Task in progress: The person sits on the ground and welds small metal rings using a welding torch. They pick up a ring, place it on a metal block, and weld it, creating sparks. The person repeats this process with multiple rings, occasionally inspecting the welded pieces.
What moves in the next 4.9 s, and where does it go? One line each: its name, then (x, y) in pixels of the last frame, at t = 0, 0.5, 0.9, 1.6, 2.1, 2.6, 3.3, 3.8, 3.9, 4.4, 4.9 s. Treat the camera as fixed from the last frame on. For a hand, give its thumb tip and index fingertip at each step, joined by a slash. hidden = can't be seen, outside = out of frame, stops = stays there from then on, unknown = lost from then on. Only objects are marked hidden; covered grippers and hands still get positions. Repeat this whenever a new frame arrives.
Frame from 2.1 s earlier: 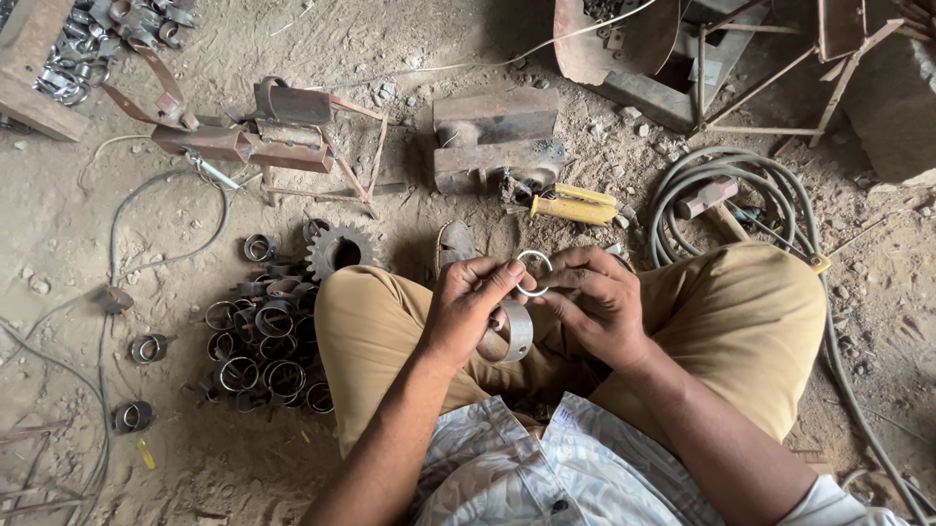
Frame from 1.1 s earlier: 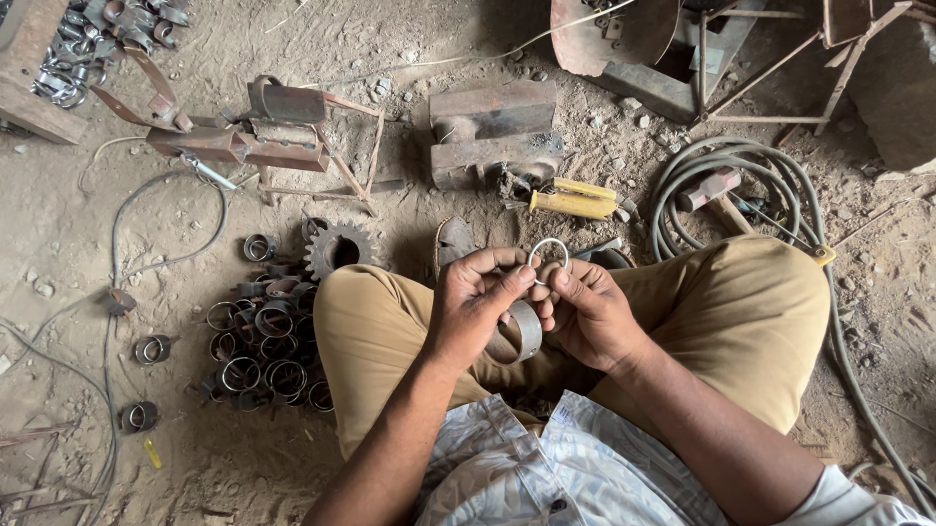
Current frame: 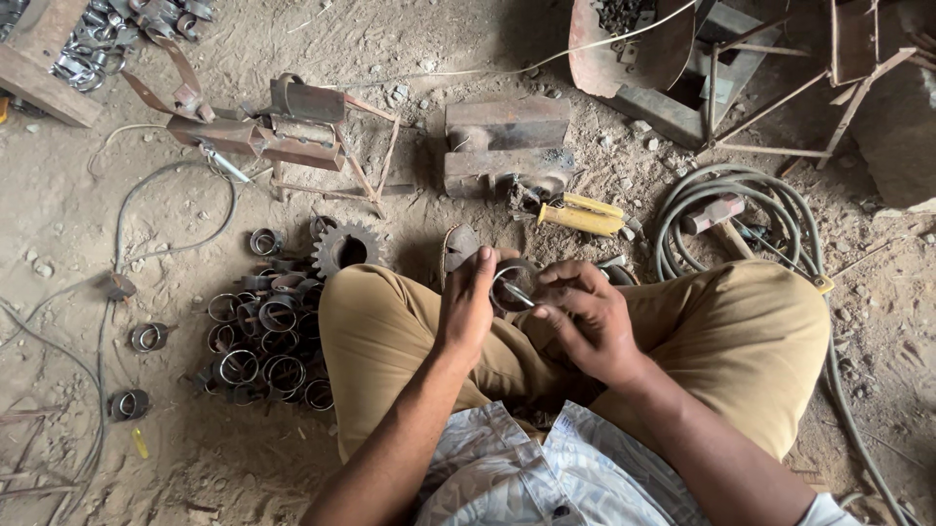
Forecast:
thin shiny metal ring: (519, 295) (525, 289) (526, 288) (547, 269) (539, 274) (536, 275) (555, 259) (547, 264) stops
wide steel sleeve ring: (513, 286) (523, 286) (525, 288) (547, 269) (539, 274) (536, 275) (555, 259) (547, 264) stops
left hand: (483, 248)/(516, 257) (510, 266)/(525, 260) (508, 268)/(523, 258) (508, 290)/(508, 288) (510, 292)/(509, 276) (506, 292)/(511, 289) (509, 287)/(510, 283) (505, 282)/(510, 295) (506, 286)/(510, 290) stops
right hand: (539, 314)/(539, 308) (537, 305)/(545, 273) (545, 295)/(542, 264) (566, 275)/(562, 250) (557, 281)/(558, 252) (554, 289)/(557, 252) (574, 268)/(570, 237) (566, 276)/(564, 245) stops

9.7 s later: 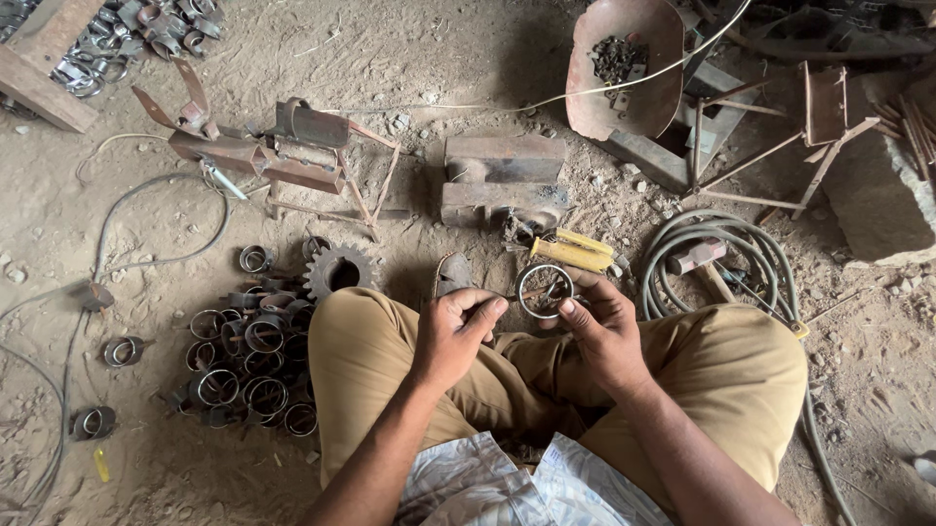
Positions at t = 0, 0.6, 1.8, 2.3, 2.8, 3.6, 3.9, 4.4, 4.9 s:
left hand: (502, 304)/(505, 309) (501, 308)/(501, 314) (504, 309)/(500, 307) (506, 309)/(500, 308) (508, 313)/(507, 315) (507, 320)/(508, 318) stops

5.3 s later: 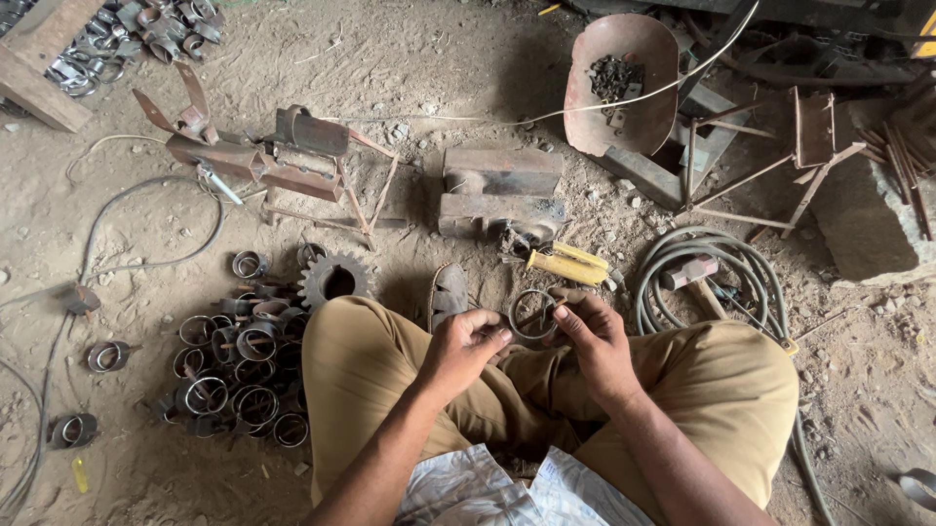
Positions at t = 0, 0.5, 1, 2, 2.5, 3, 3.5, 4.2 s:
thin shiny metal ring: (537, 314) (535, 315) (534, 315) (550, 295) (547, 296) (550, 295) (547, 292) hidden
wide steel sleeve ring: (534, 314) (532, 315) (531, 315) (549, 294) stops
thin dark metal pin: (524, 319) (522, 319) (522, 318) (535, 300) (535, 304) (546, 298) hidden hidden
left hand: (507, 334)/(511, 331) (507, 337)/(509, 331) (508, 337)/(500, 319) (548, 332)/(526, 280) (517, 311)/(513, 300) (551, 332)/(543, 286) (554, 321)/(548, 284) (549, 315)/(552, 280)
right hand: (559, 312)/(550, 295) (558, 313)/(549, 295) (559, 314)/(550, 295) (579, 305)/(572, 286) (578, 306)/(567, 288) (572, 305)/(570, 281) (567, 305)/(568, 283) (559, 303)/(562, 284)

